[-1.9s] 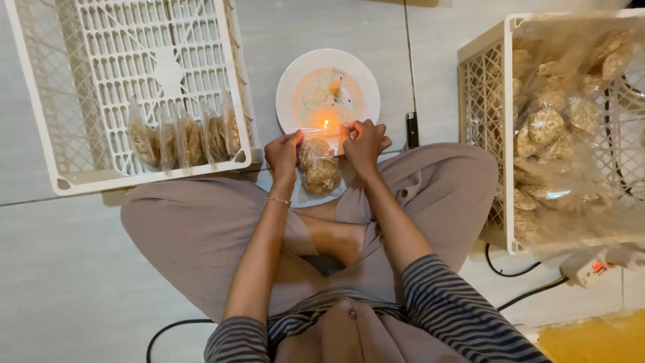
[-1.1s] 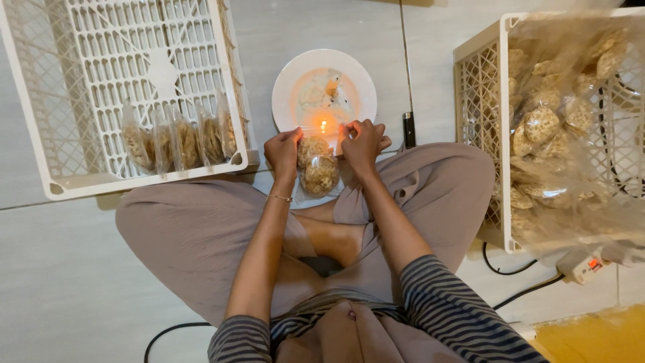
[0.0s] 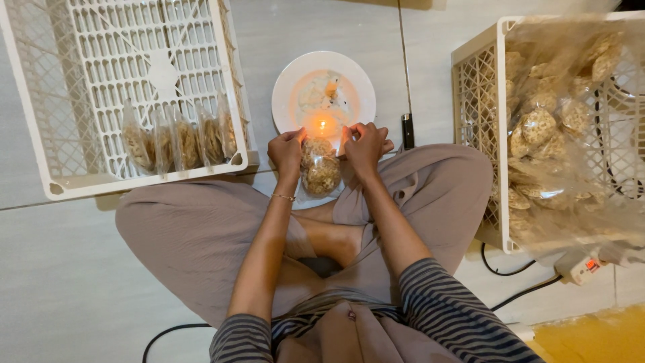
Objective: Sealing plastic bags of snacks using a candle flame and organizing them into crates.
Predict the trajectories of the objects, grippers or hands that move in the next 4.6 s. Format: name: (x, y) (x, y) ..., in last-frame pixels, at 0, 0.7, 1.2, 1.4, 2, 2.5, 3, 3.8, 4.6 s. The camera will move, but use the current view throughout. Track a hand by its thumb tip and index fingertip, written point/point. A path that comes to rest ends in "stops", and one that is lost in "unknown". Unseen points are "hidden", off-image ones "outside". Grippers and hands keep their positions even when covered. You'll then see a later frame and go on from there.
clear plastic bag of round crackers: (321, 167) (316, 168) (320, 166) (323, 167) (321, 170) (320, 176) (321, 180) stops
left hand: (306, 130)/(305, 132) (302, 129)/(301, 132) (307, 129)/(304, 132) (311, 130)/(309, 133) (306, 137)/(307, 138) (315, 143)/(314, 142) (322, 149)/(321, 149) stops
right hand: (344, 130)/(348, 138) (342, 133)/(344, 137) (345, 130)/(349, 137) (348, 132)/(353, 139) (350, 134)/(350, 125) (337, 151)/(336, 139) (334, 159)/(335, 135) stops

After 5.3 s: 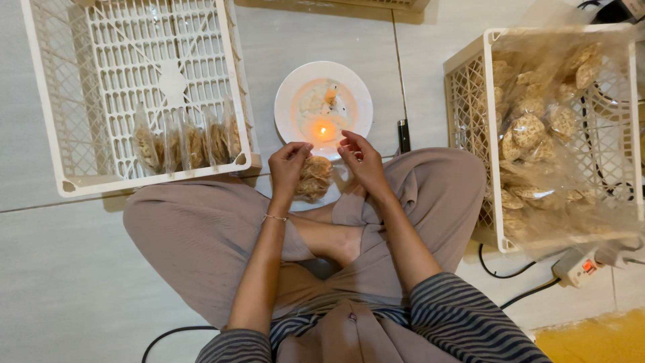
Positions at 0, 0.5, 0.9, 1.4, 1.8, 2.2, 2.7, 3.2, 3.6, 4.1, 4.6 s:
clear plastic bag of round crackers: (315, 177) (316, 169) (316, 175) (317, 173) (328, 174) (319, 173) (329, 175) (320, 175) (325, 174) (328, 177) (323, 173)
left hand: (313, 147)/(311, 146) (300, 135)/(300, 137) (303, 139)/(300, 141) (307, 136)/(304, 138) (318, 139)/(315, 142) (308, 138)/(304, 139) (318, 143)/(315, 143) (310, 141)/(306, 142) (314, 140)/(310, 140) (317, 142)/(313, 144) (314, 138)/(310, 139)
right hand: (337, 149)/(342, 131) (363, 131)/(351, 143) (341, 141)/(336, 154) (343, 140)/(338, 151) (351, 146)/(346, 154) (341, 144)/(337, 153) (353, 147)/(349, 156) (345, 147)/(340, 156) stops

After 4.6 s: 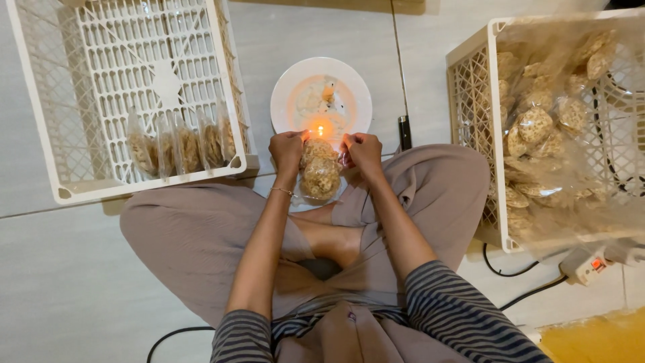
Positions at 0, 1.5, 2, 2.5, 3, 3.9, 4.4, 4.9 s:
left hand: (310, 134)/(306, 135) (310, 134)/(306, 136) (310, 133)/(307, 135) (313, 130)/(308, 132) (318, 134)/(315, 136) (316, 140)/(316, 139) (322, 143)/(321, 143) (315, 144)/(313, 144)
right hand: (344, 141)/(340, 150) (344, 140)/(339, 148) (345, 139)/(341, 147) (350, 138)/(344, 147) (355, 138)/(348, 148) (334, 144)/(336, 127) (337, 143)/(337, 129) (333, 149)/(331, 128)

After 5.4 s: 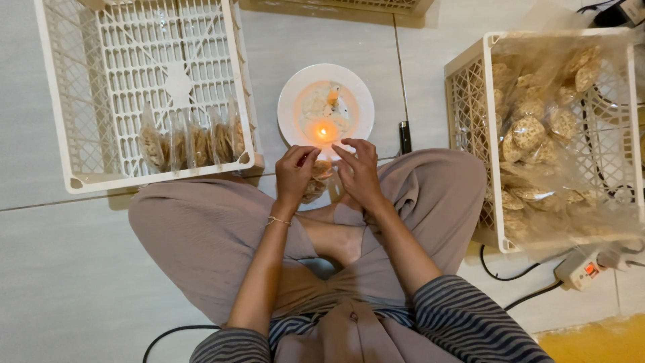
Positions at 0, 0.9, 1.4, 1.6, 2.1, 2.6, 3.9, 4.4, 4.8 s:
left hand: (320, 151)/(318, 151) (327, 156)/(326, 156) (325, 156)/(324, 157) (326, 156)/(325, 157) (324, 154)/(323, 155) (332, 158)/(330, 158) (326, 153)/(325, 154) (319, 146)/(318, 146) (314, 141)/(314, 139)
right hand: (338, 161)/(331, 146) (333, 165)/(328, 151) (340, 170)/(331, 146) (340, 170)/(329, 147) (341, 163)/(338, 137) (333, 160)/(336, 148) (333, 160)/(338, 149) (337, 159)/(338, 156) (340, 156)/(340, 156)

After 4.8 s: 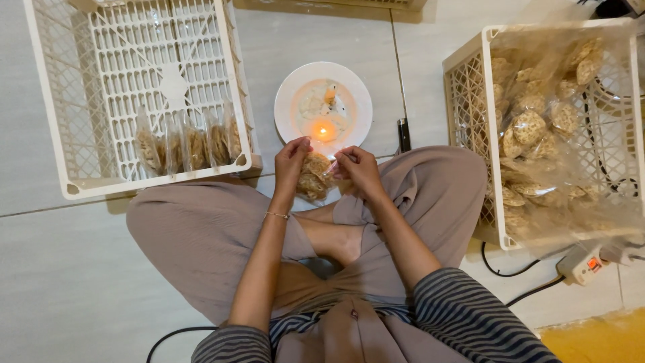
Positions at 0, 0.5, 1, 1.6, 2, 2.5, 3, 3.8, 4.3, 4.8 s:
clear plastic bag of round crackers: (314, 176) (316, 172) (323, 182) (325, 181) (325, 182) (328, 179) (327, 179) (328, 180) stops
left hand: (309, 140)/(310, 138) (331, 161)/(318, 150) (333, 166)/(316, 152) (319, 150)/(316, 146) (319, 151)/(318, 147) stops
right hand: (336, 154)/(336, 155) (337, 149)/(336, 150) (344, 149)/(343, 149) (343, 150)/(342, 151) (344, 150)/(346, 146) (346, 151)/(347, 145) (345, 149)/(346, 145) (345, 151)/(346, 147) (346, 155)/(347, 150) (347, 157)/(349, 152)

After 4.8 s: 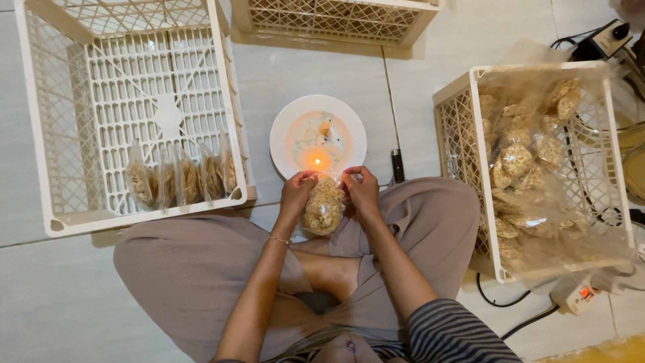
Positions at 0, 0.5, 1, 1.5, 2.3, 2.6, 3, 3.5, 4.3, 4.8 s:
right hand: (342, 178)/(344, 174) (346, 179)/(346, 175) (339, 177)/(336, 173) (331, 182)/(331, 175) (333, 184)/(331, 178) (331, 190)/(328, 169) (331, 190)/(330, 168) (338, 182)/(341, 185) (331, 188)/(324, 173) (331, 190)/(323, 172)

